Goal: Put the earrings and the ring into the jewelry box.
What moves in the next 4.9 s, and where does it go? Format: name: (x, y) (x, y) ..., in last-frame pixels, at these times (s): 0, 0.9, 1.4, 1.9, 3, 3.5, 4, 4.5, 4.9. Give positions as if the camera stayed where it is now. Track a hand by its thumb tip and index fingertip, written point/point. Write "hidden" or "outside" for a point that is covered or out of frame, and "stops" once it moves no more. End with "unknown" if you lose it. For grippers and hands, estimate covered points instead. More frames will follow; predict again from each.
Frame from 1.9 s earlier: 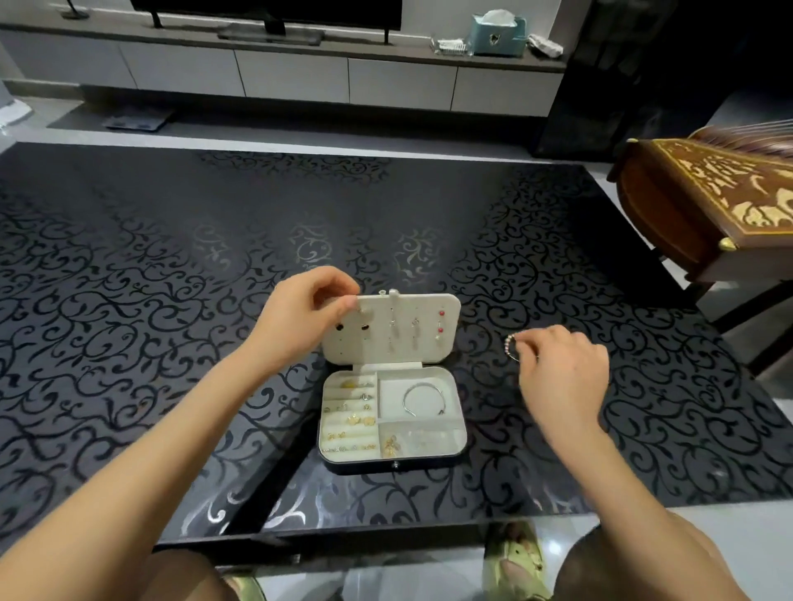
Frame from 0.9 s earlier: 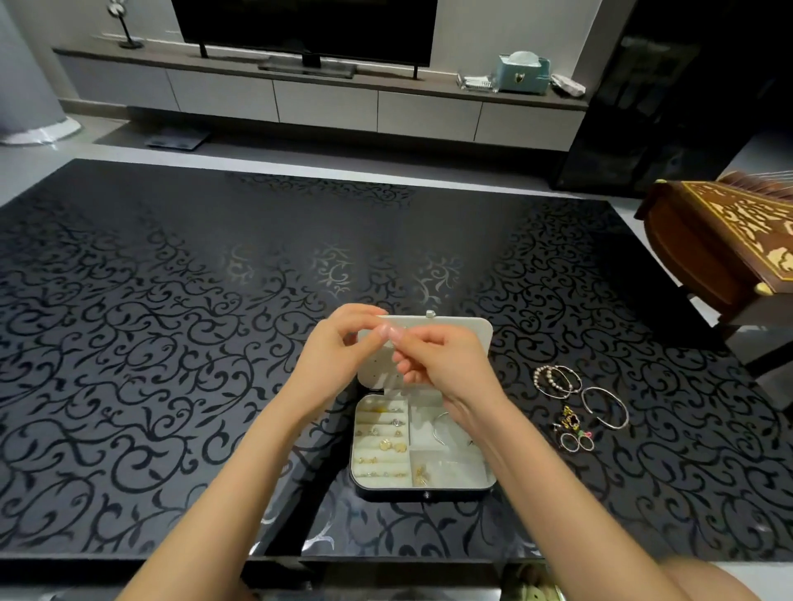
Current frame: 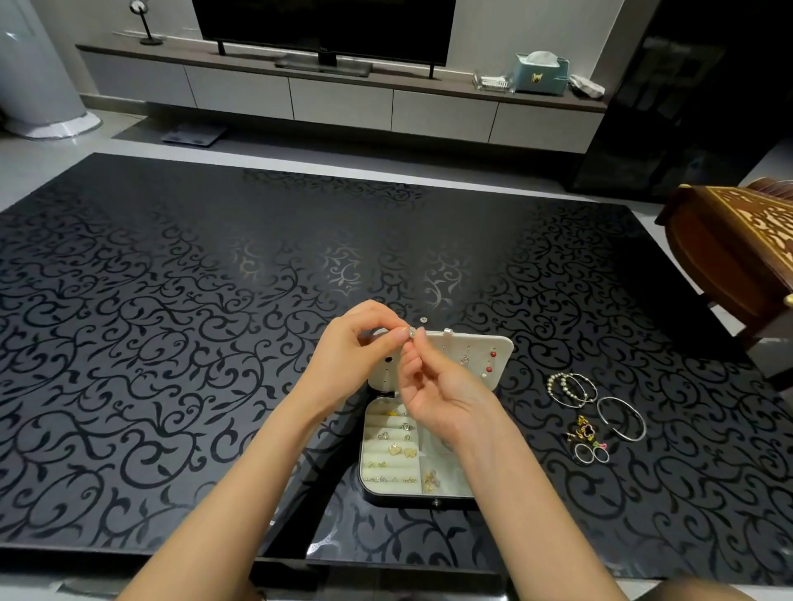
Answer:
left hand: (406, 332)/(414, 335) (382, 304)/(392, 307) (383, 306)/(393, 309) (385, 337)/(388, 348) (391, 386)/(383, 391) (400, 378)/(397, 380) (397, 381)/(394, 384) (396, 379)/(384, 385) (407, 350)/(401, 366)
right hand: (404, 329)/(395, 337) (394, 330)/(395, 341) (395, 327)/(397, 337) (388, 351)/(410, 357) (398, 373)/(409, 387) (395, 369)/(410, 379) (395, 368)/(411, 379) (392, 370)/(409, 379) (396, 356)/(413, 361)

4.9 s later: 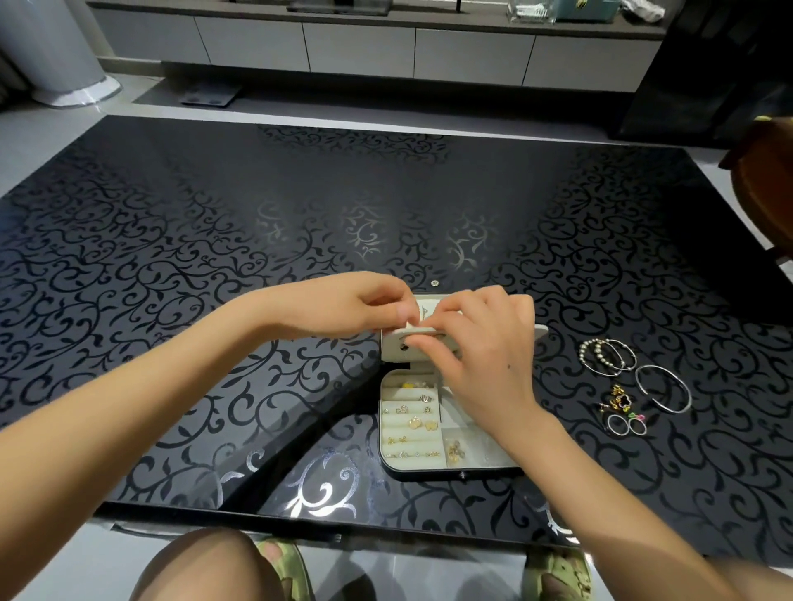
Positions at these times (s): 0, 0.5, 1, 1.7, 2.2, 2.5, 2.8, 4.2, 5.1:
left hand: (422, 314)/(416, 332) (403, 290)/(405, 278) (402, 311)/(413, 293) (411, 313)/(415, 314) (411, 304)/(412, 312) (403, 299)/(406, 306) (394, 285)/(403, 294) (394, 316)/(394, 318) (433, 358)/(435, 361)
right hand: (409, 320)/(429, 326) (584, 364)/(580, 363) (577, 364)/(578, 369) (421, 311)/(412, 321) (412, 311)/(410, 306) (411, 304)/(409, 305) (435, 327)/(433, 323) (432, 338)/(456, 315) (464, 361)/(463, 352)

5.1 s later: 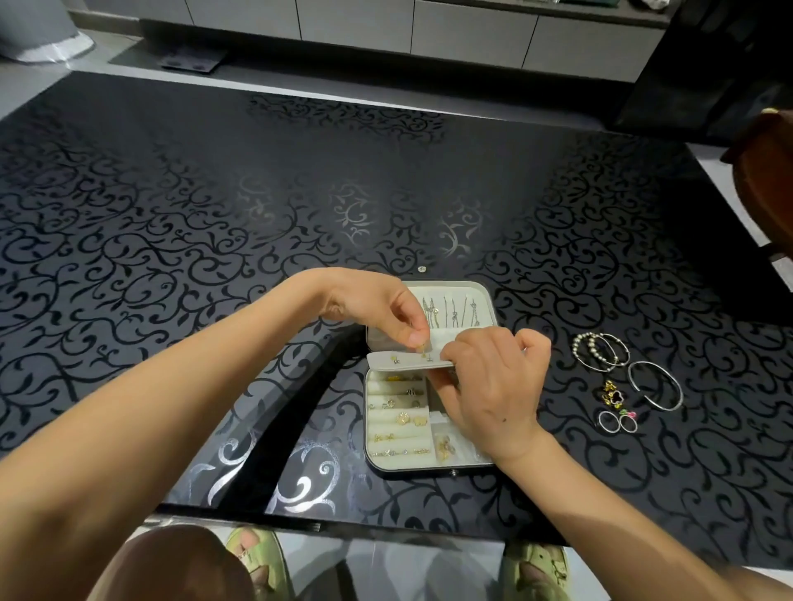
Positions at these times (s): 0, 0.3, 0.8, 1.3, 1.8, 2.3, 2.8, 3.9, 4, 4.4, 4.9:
black clover earring: hidden hidden hidden hidden hidden hidden hidden (400, 310) (400, 309) (412, 324) (386, 326)
left hand: (423, 348)/(425, 352) (422, 348)/(418, 352) (425, 342)/(423, 344) (420, 340)/(418, 340) (427, 324)/(417, 338) (391, 310)/(409, 292) (380, 300)/(362, 249) (394, 305)/(401, 305) (391, 302)/(399, 308) (382, 287)/(391, 296) (362, 274)/(386, 291)
right hand: (455, 353)/(455, 344) (458, 358)/(455, 344) (451, 349)/(457, 341) (445, 339)/(458, 334) (432, 327)/(455, 326) (523, 337)/(549, 309) (633, 391)/(628, 388) (389, 317)/(384, 319) (389, 315)/(385, 316) (414, 329)/(406, 333) (395, 321)/(389, 322)

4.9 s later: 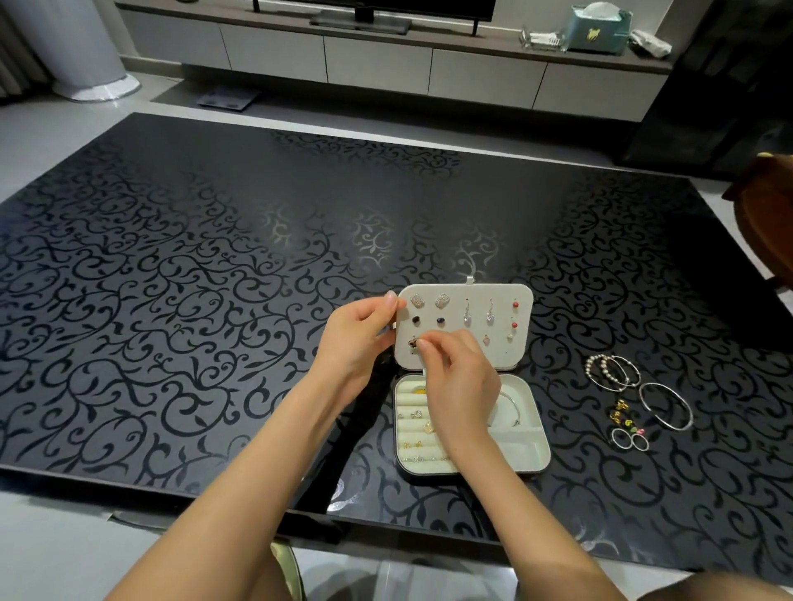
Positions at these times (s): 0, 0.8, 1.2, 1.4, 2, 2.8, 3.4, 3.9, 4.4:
left hand: (395, 294)/(416, 310) (390, 315)/(390, 336) (417, 358)/(414, 373) (421, 355)/(416, 367) (409, 362)/(429, 351) (419, 366)/(432, 359) (410, 357)/(424, 358) (412, 361)/(425, 361) (418, 362)/(421, 365)
right hand: (422, 337)/(417, 338) (439, 362)/(445, 353) (467, 374)/(447, 369) (466, 371)/(448, 367) (468, 375)/(448, 364) (459, 377)/(448, 360) stops

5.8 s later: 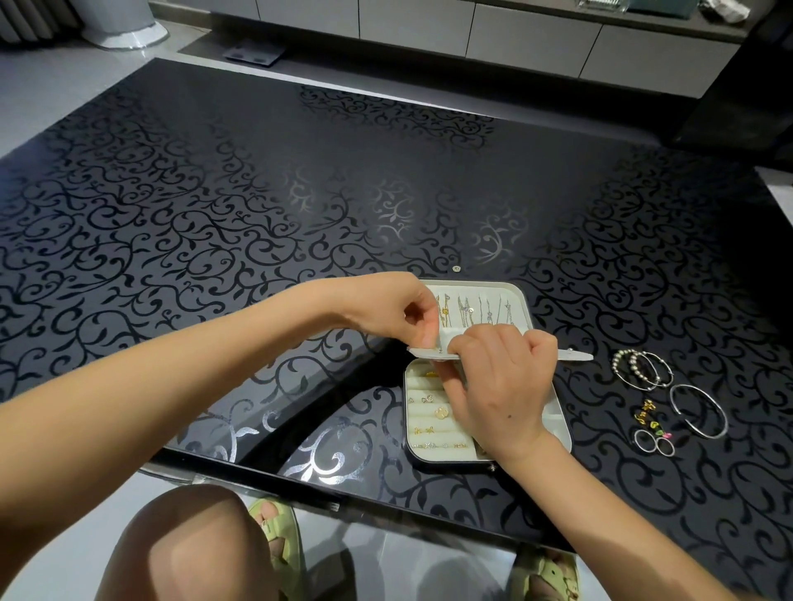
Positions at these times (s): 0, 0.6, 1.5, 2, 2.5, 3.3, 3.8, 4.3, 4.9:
small gold stud earring: (642, 416) (642, 416) hidden hidden (468, 314) (450, 310) (451, 302) (460, 308) (461, 308)
left hand: (431, 343)/(432, 343) (435, 341)/(420, 345) (419, 298)/(418, 265) (410, 312)/(430, 281) (450, 306)/(459, 299) (443, 310)/(456, 300) (440, 296)/(447, 308) (451, 297)/(452, 317) (455, 301)/(462, 309)
right hand: (468, 354)/(463, 342) (462, 351)/(462, 342) (673, 402)/(671, 407) (632, 409)/(644, 420) (461, 313)/(462, 313) (440, 313)/(436, 315) (442, 302)/(439, 312) (448, 308)/(439, 311) (446, 312)/(449, 316)

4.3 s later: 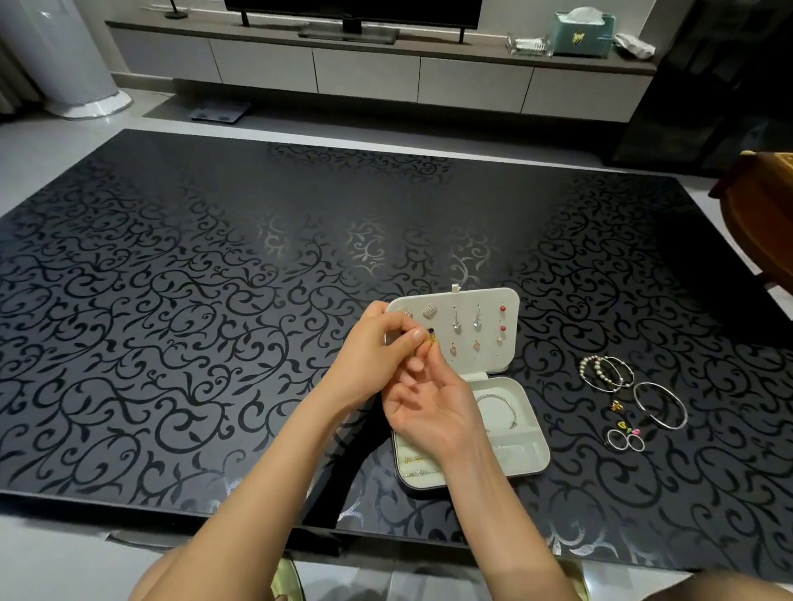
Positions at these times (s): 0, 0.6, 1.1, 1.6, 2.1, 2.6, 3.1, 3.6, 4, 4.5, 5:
white jewelry box with hinged earring panel: (462, 382) (462, 382) (462, 382) (462, 382) (459, 383) (452, 391) stops
small gold stud earring: (432, 337) (433, 337) (437, 369) (424, 367) hidden hidden hidden hidden hidden hidden hidden
left hand: (424, 328)/(427, 345) (428, 331)/(434, 337) (420, 319)/(430, 331) (411, 314)/(420, 322) (416, 322)/(424, 331) (392, 360)/(396, 367) (433, 351)/(427, 359) (428, 365)/(427, 372) (431, 367)/(427, 374) (434, 369)/(426, 371) (440, 362)/(428, 364)
right hand: (422, 337)/(414, 342) (421, 342)/(424, 346) (443, 366)/(437, 372) (430, 362)/(425, 370) (433, 356)/(463, 303) (436, 360)/(452, 333) (460, 376)/(454, 355) (458, 374)/(455, 353) (449, 364)/(458, 352) (454, 371)/(458, 351) (454, 371)/(457, 352)

